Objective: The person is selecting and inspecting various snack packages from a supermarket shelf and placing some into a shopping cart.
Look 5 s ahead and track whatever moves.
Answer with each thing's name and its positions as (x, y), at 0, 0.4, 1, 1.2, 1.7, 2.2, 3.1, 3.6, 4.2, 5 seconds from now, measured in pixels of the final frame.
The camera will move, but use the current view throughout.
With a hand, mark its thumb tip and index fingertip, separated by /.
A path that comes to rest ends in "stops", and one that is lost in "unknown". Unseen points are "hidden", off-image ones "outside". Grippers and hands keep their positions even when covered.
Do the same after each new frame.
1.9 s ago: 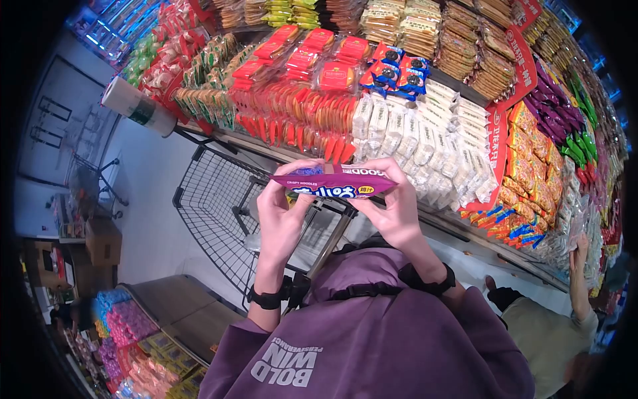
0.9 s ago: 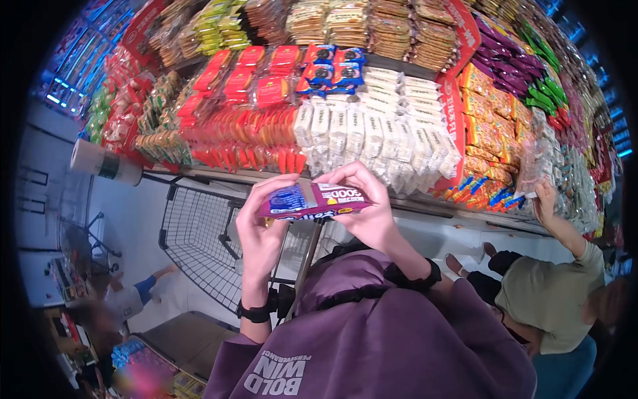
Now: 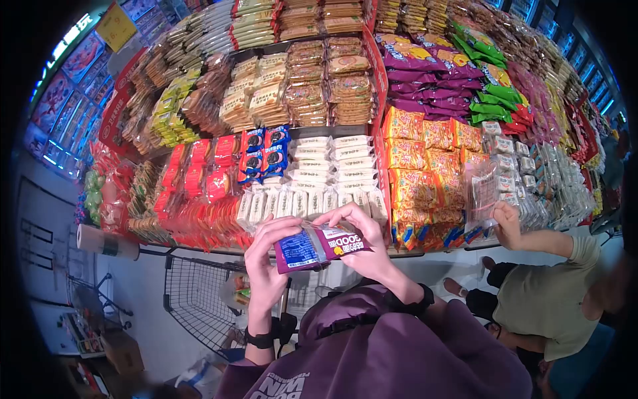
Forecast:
purple crispy noodle packet: (320, 246) (351, 224) (362, 213) (370, 211) (386, 173) (393, 175) (375, 172) (400, 192) (388, 280) (412, 288)
left hand: (299, 252)/(296, 231) (326, 228)/(329, 207) (343, 219)/(342, 196) (347, 215)/(348, 193) (283, 189)/(263, 165) (104, 240)/(105, 231) (361, 181)/(350, 166) (387, 212)/(376, 193) (366, 295)/(356, 280) (128, 256)/(128, 247)
right hand: (335, 246)/(334, 228) (361, 227)/(365, 206) (373, 213)/(377, 194) (378, 212)/(383, 192) (387, 192)/(399, 160) (396, 189)/(409, 152) (387, 178)/(390, 151) (422, 209)/(424, 181) (406, 300)/(418, 273) (424, 300)/(430, 270)

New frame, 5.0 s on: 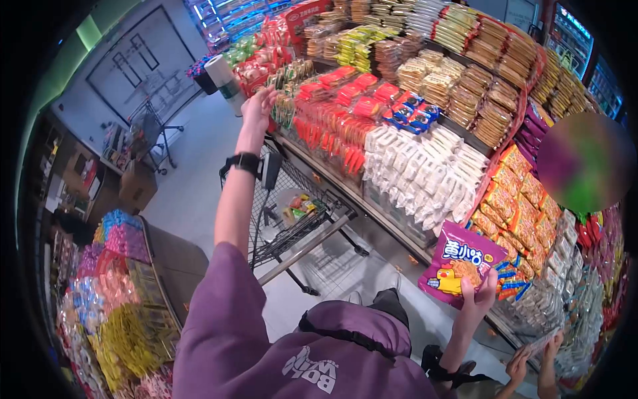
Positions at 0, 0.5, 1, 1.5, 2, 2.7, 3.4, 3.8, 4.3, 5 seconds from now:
purple crispy noodle packet: (462, 265) (470, 259) (465, 246) (457, 251) (489, 216) (549, 187) (556, 199) (551, 193) (547, 177) (555, 198)
left hand: (264, 89)/(265, 88) (282, 93)/(287, 91) (432, 263)/(430, 227) (448, 248)/(450, 235) (479, 211)/(473, 195) (545, 189)/(538, 173) (547, 205)/(546, 189) (543, 203)/(543, 187) (546, 199)/(544, 177) (547, 204)/(541, 180)
right hand: (465, 280)/(482, 262) (475, 273)/(490, 257) (470, 255)/(486, 239) unknown

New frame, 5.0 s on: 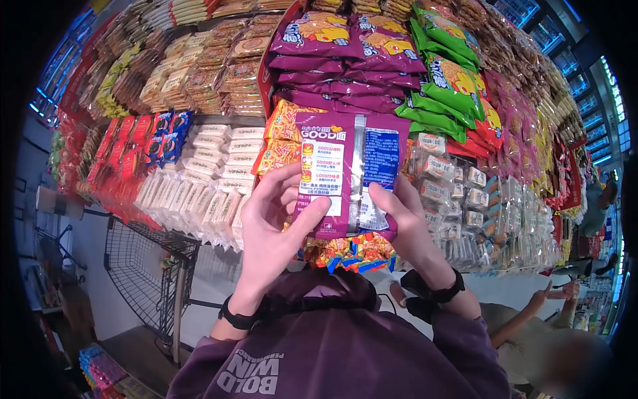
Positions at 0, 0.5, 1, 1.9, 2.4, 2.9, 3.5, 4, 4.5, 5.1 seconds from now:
purple crispy noodle packet: (349, 175) (358, 192) (273, 265) (269, 302) (285, 298) (360, 52) (320, 8) (322, 15) hidden hidden
left hand: (324, 203)/(302, 164) (330, 240)/(309, 196) (249, 271)/(262, 247) (259, 325)/(253, 292) (308, 320)/(298, 286) (328, 296)/(321, 245) (309, 261)/(301, 230) (314, 241)/(309, 220) unknown
right hand: (371, 185)/(360, 166) (352, 226)/(377, 189) (319, 295)/(342, 274) (302, 325)/(318, 293) (299, 339)/(310, 283) (378, 92)/(377, 18) (327, 24)/outside (319, 15)/(322, 4) unknown

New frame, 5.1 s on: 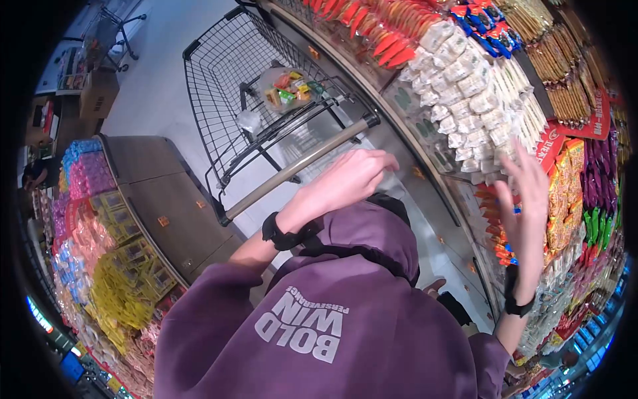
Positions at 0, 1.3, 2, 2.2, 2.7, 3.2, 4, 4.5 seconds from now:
clear-wrapped yellow snack cake: hidden hidden hidden (275, 86) (314, 112) (436, 158) (471, 135) (481, 148)
left hand: (382, 172)/(392, 167) (271, 95)/(275, 95) (273, 98)/(272, 95) (279, 98)/(279, 88) (303, 109)/(305, 112) (417, 138)/(434, 151) (453, 159)/(455, 99) (459, 171)/(469, 115)
right hand: (503, 183)/(506, 156) (339, 125)/(344, 129) (340, 127)/(344, 130) (339, 126)/(344, 130) (353, 114)/(346, 118) (456, 150)/(462, 123) (475, 153)/(501, 107) (483, 166)/(513, 120)

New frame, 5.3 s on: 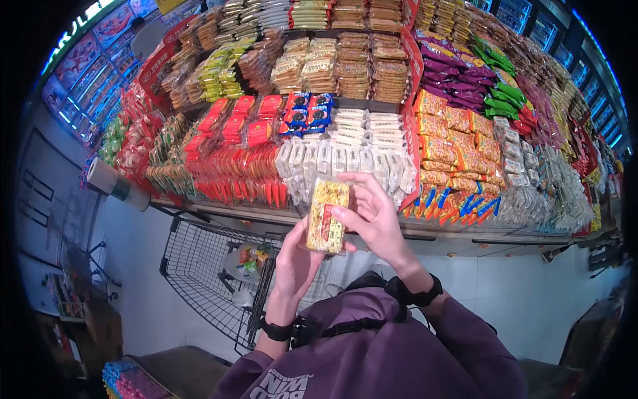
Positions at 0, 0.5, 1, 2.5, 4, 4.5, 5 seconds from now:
clear-wrapped yellow snack cake: (328, 216) (386, 200) (466, 166) (515, 164) (491, 173) (475, 174) (473, 177)
left hand: (302, 222)/(333, 208) (376, 214)/(384, 197) (463, 187)/(451, 167) (513, 178)/(513, 163) (494, 183)/(481, 159) (480, 186)/(468, 161) (479, 187)/(468, 163)
right hand: (336, 212)/(340, 178) (393, 199)/(399, 163) (475, 178)/(474, 152) (519, 177)/(516, 160) (496, 188)/(496, 165) (476, 192)/(479, 165) (476, 194)/(478, 171)

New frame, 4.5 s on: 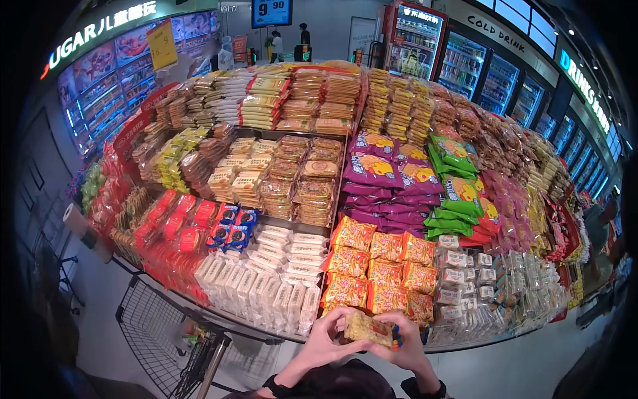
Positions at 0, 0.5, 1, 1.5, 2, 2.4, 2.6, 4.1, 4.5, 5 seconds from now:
clear-wrapped yellow snack cake: (368, 330) (366, 331) (375, 334) (390, 332) (420, 314) (480, 301) (515, 284) (545, 145) (544, 144) (549, 147)
left hand: (368, 345)/(363, 316) (368, 345)/(364, 317) (378, 346)/(373, 322) (392, 344)/(389, 319) (413, 306)/(404, 289) (475, 311)/(465, 278) (484, 309)/(479, 278) (463, 267)/(454, 252) (471, 266)/(460, 252) (457, 285)/(448, 269)
right hand: (367, 346)/(378, 319) (367, 348)/(378, 323) (376, 351)/(387, 326) (390, 351)/(399, 327) (430, 344)/(436, 312) (482, 315)/(492, 292) (515, 296)/(523, 274) (547, 149)/(547, 145) (543, 143)/(547, 145) (551, 151)/(551, 146)

